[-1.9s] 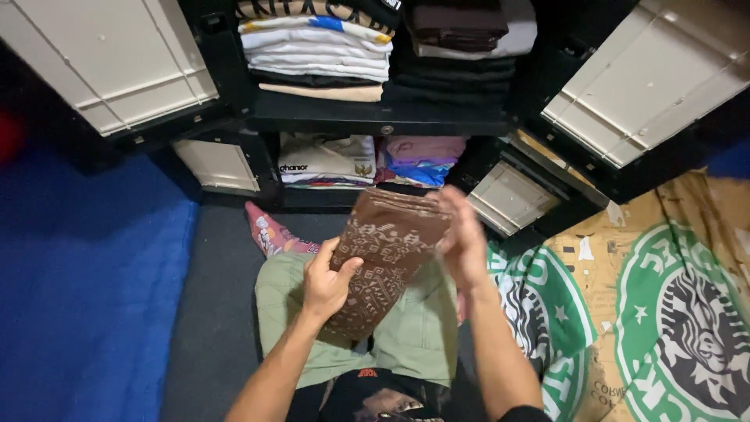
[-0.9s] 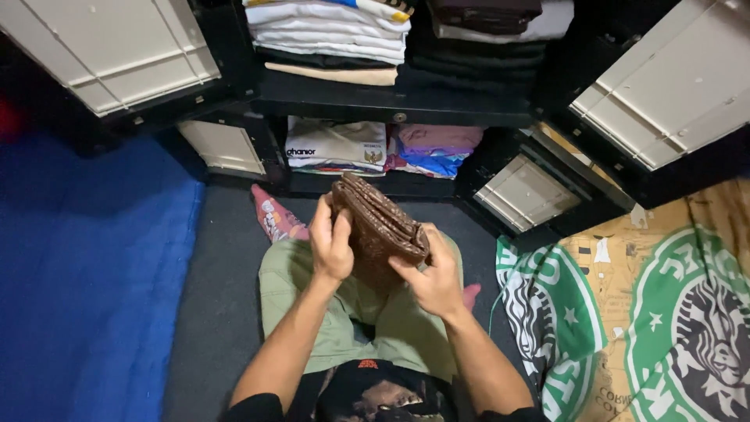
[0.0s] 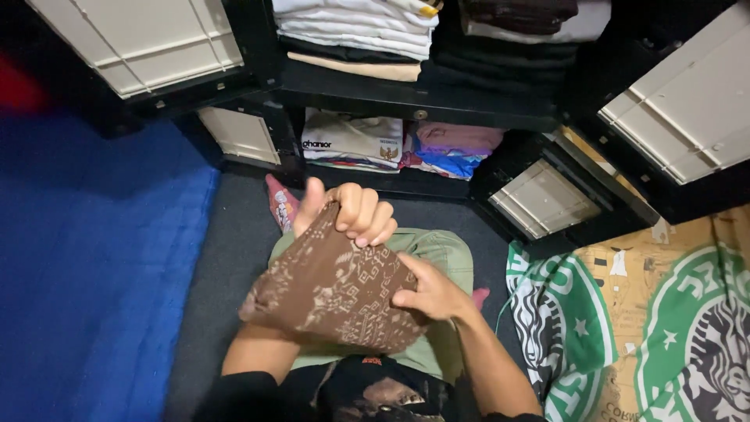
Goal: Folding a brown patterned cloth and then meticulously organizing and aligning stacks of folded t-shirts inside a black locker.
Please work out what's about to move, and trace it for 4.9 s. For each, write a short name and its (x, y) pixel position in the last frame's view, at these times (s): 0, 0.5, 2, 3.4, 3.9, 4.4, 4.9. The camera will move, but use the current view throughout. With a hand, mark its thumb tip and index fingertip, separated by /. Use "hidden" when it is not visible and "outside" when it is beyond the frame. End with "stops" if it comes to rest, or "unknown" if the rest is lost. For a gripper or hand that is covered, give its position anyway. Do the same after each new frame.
folded brown patterned cloth: (337, 287) (379, 293) (551, 26) (558, 24) (571, 2) (545, 15) outside
left hand: (310, 182)/(337, 232) (334, 148)/(395, 154) outside (562, 13)/(533, 6) outside (526, 3)/outside outside
right hand: (382, 299)/(382, 256) (412, 307)/(398, 285) outside (578, 86)/(590, 55) (601, 43)/(619, 4) (589, 19)/(585, 4) outside

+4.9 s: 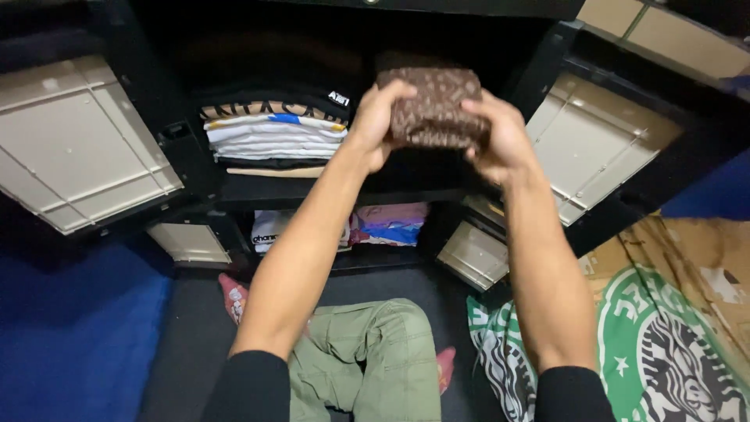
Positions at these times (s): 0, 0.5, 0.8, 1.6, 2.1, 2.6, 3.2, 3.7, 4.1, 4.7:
folded brown patterned cloth: (434, 105) (420, 116) (428, 82) (408, 95) (399, 94) (397, 85) (403, 90) stops
left hand: (418, 87)/(410, 83) (407, 110)/(385, 96) (404, 59)/(377, 54) (372, 150)/(363, 116) (338, 176)/(335, 156) (338, 189)/(340, 174) (308, 207)/(311, 194) (317, 130)/(317, 99) (245, 68)/(271, 21) (267, 170)/(272, 158)
right hand: (462, 100)/(464, 79) (449, 111)/(457, 98) (462, 68)/(469, 59) (416, 140)/(399, 101) (407, 126)/(390, 97) (398, 113)/(386, 91) (429, 102)/(417, 89) (384, 133)/(383, 91) (342, 81)/(321, 36) (330, 167)/(337, 170)

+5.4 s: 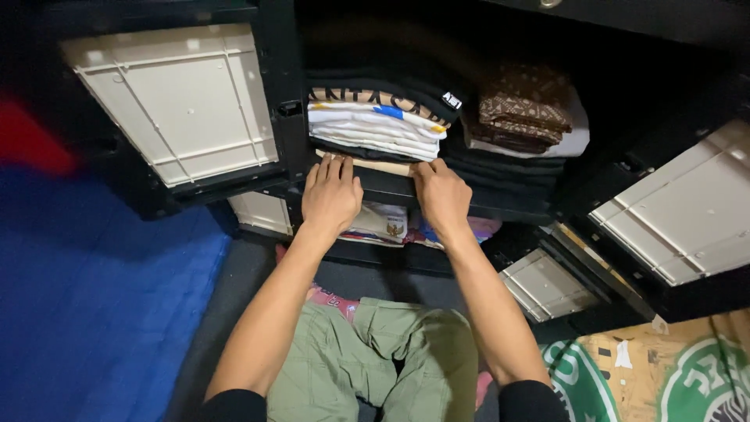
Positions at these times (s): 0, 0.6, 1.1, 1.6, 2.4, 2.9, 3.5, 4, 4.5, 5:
left hand: (358, 177)/(347, 158) (359, 180)/(349, 161) (361, 183)/(363, 164) (363, 185)/(356, 164) (355, 218)/(354, 181) (360, 220)/(355, 180) (375, 294)/(372, 274) (362, 240)/(368, 214) (418, 235)/(420, 228) (437, 80)/(453, 33)
right hand: (414, 172)/(421, 173) (409, 187)/(415, 176) (412, 185)/(416, 171) (416, 186)/(418, 176) (416, 230)/(427, 194) (417, 235)/(429, 197) (422, 334)/(427, 323) (418, 328)/(425, 321) (482, 248)/(479, 240) (476, 148)/(485, 107)

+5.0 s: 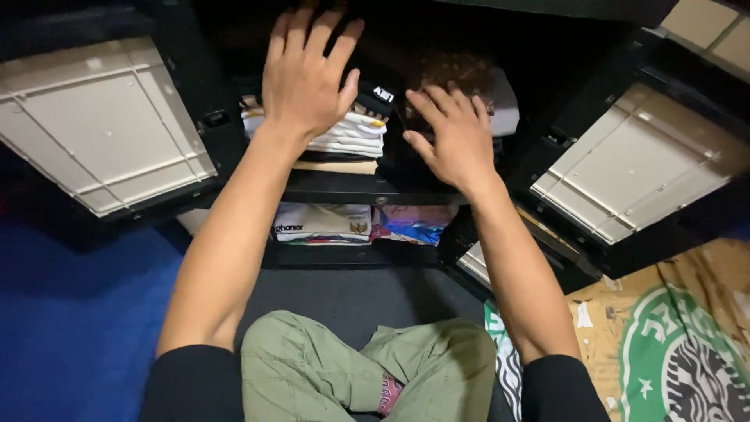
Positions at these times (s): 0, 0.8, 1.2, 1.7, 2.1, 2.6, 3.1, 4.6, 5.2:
left hand: (356, 70)/(361, 22) (295, 40)/(311, 11) (264, 41)/(274, 19) (270, 57)/(279, 54) (275, 57)/(277, 61) (260, 62)/(271, 72) (275, 51)/(279, 29) (339, 108)/(349, 46) (347, 204)/(341, 178)
right hand: (407, 133)/(410, 92) (383, 68)/(381, 25) (401, 45)/(398, 42) (376, 79)/(383, 68) (387, 67)/(396, 62) (384, 91)/(386, 72) (406, 61)/(404, 58) (423, 128)/(440, 85) (405, 204)/(409, 183)

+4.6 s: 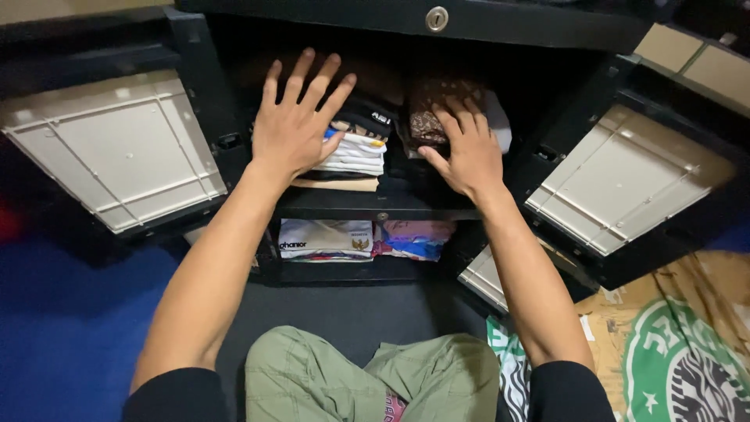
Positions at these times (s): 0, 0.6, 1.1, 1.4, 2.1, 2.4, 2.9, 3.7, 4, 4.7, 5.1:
left hand: (344, 130)/(354, 75) (351, 220)/(346, 196) (356, 221)/(346, 198) (383, 218)/(371, 190) (316, 226)/(310, 197) (304, 227)/(298, 198) stops
right hand: (423, 148)/(438, 108) (407, 220)/(410, 200) (407, 217)/(414, 199) (408, 219)/(414, 199) (409, 219)/(414, 199) (409, 220)/(414, 199) (432, 174)/(442, 146) (429, 148)/(429, 113) (454, 161)/(452, 106) (474, 159)/(481, 111) (474, 156)/(499, 133)

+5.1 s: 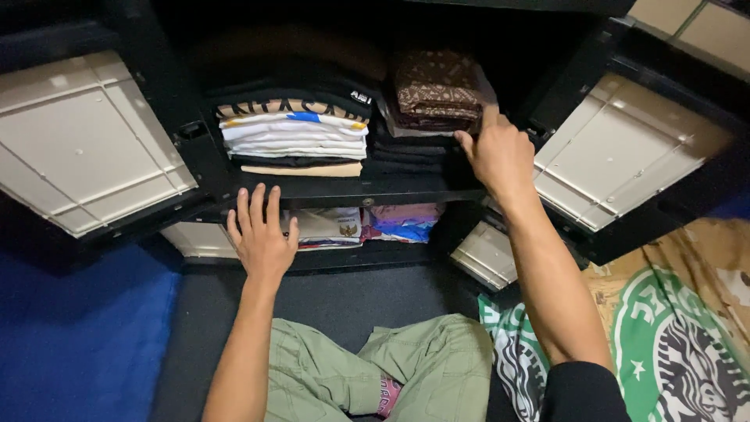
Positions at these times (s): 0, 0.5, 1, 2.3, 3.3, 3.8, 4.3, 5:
left hand: (292, 220)/(278, 191) (292, 218)/(277, 190) (292, 220)/(278, 191) (384, 141)/(383, 141) (371, 144)/(370, 141) (379, 152)/(371, 143) (377, 160)/(374, 153) (377, 163)/(378, 171)
right hand: (462, 136)/(487, 110) (417, 139)/(401, 98) (408, 126)/(396, 87) (418, 125)/(402, 93) (454, 173)/(452, 158) (457, 148)/(453, 147) (456, 152)/(455, 151) (459, 169)/(456, 167)

